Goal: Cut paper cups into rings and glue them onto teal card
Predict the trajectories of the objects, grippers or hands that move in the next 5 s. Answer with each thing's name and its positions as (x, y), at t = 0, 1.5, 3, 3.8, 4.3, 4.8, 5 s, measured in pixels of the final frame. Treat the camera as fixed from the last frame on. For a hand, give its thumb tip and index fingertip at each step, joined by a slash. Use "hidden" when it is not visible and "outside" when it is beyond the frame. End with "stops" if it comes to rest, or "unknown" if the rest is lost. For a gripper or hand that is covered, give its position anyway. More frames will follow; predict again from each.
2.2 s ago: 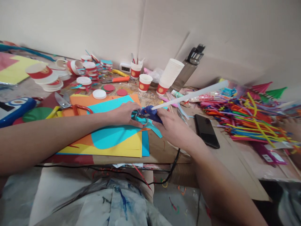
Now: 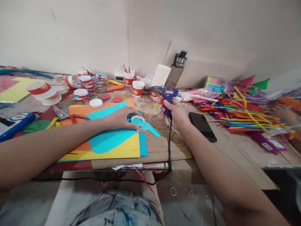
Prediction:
blue hot glue gun: (166, 95) (168, 97) (168, 98) (169, 97) (179, 92) (182, 90) (180, 91)
teal card sheet: (112, 132) (112, 132) (112, 132) (115, 123) (133, 96) (136, 118) (136, 127)
red and white paper cup ring: (137, 122) (137, 121) (137, 121) (135, 111) (134, 63) (119, 98) (121, 108)
left hand: (139, 128)/(141, 117) (140, 126)/(142, 118) (129, 120)/(136, 113) (132, 108)/(133, 106) (117, 68)/(120, 69) (122, 111)/(122, 108) (124, 120)/(121, 119)
right hand: (162, 100)/(164, 101) (161, 102)/(164, 102) (161, 101)/(163, 102) (163, 101)/(165, 102) (172, 94)/(176, 97) stops

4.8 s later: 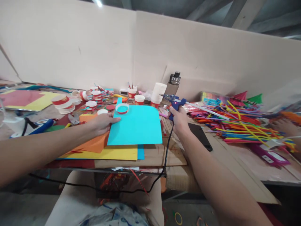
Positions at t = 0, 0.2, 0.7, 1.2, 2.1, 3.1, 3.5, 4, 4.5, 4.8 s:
blue hot glue gun: (175, 103) (173, 103) (165, 106) (158, 108) (160, 108) (163, 108) (164, 107) (162, 101) (159, 103) (159, 104)
teal card sheet: (135, 126) (135, 134) (137, 138) (137, 138) (137, 141) (139, 143) (141, 144) (147, 147) stops
red and white paper cup ring: (122, 109) (123, 116) (122, 123) (122, 123) (123, 125) (123, 126) (125, 127) (129, 127) stops
left hand: (124, 119)/(124, 117) (125, 127)/(123, 126) (120, 112)/(116, 114) (123, 119)/(127, 116) (120, 118)/(124, 116) (120, 119)/(125, 114) (121, 122)/(127, 115) (129, 116)/(133, 114) (129, 128)/(137, 123) (129, 128)/(137, 122)
right hand: (168, 105)/(172, 107) (167, 106)/(170, 107) (160, 110)/(162, 112) (153, 114)/(156, 116) (155, 114)/(158, 117) (158, 112)/(161, 113) (158, 111)/(160, 112) (156, 107)/(158, 108) (154, 109)/(156, 110) (154, 111)/(157, 112)

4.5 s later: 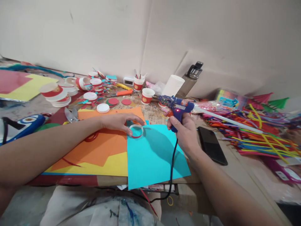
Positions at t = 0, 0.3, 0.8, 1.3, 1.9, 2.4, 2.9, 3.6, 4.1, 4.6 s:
blue hot glue gun: (178, 108) (177, 109) (177, 108) (166, 122) (151, 126) (148, 127) (145, 126) stops
right hand: (170, 115)/(172, 116) (170, 117)/(172, 117) (170, 117)/(171, 118) (164, 132)/(165, 132) (156, 135)/(155, 131) (156, 134)/(155, 134) (152, 133)/(152, 133) (153, 134)/(153, 133) (149, 131)/(150, 128) (151, 133)/(151, 131)

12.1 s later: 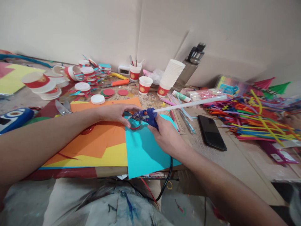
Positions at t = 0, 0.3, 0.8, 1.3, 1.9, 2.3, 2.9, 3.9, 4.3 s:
left hand: (132, 128)/(142, 112) (132, 127)/(143, 112) (131, 128)/(142, 112) (132, 128)/(143, 111) (132, 127)/(143, 111) (132, 127)/(144, 111) (131, 128)/(144, 112) (131, 121)/(141, 110) (130, 121)/(139, 110)
right hand: (150, 125)/(148, 120) (148, 127)/(147, 122) (149, 125)/(146, 118) (148, 127)/(146, 121) (151, 126)/(150, 122) (155, 128)/(152, 124) (155, 126)/(150, 121) (150, 125)/(148, 119) (148, 127)/(146, 120)

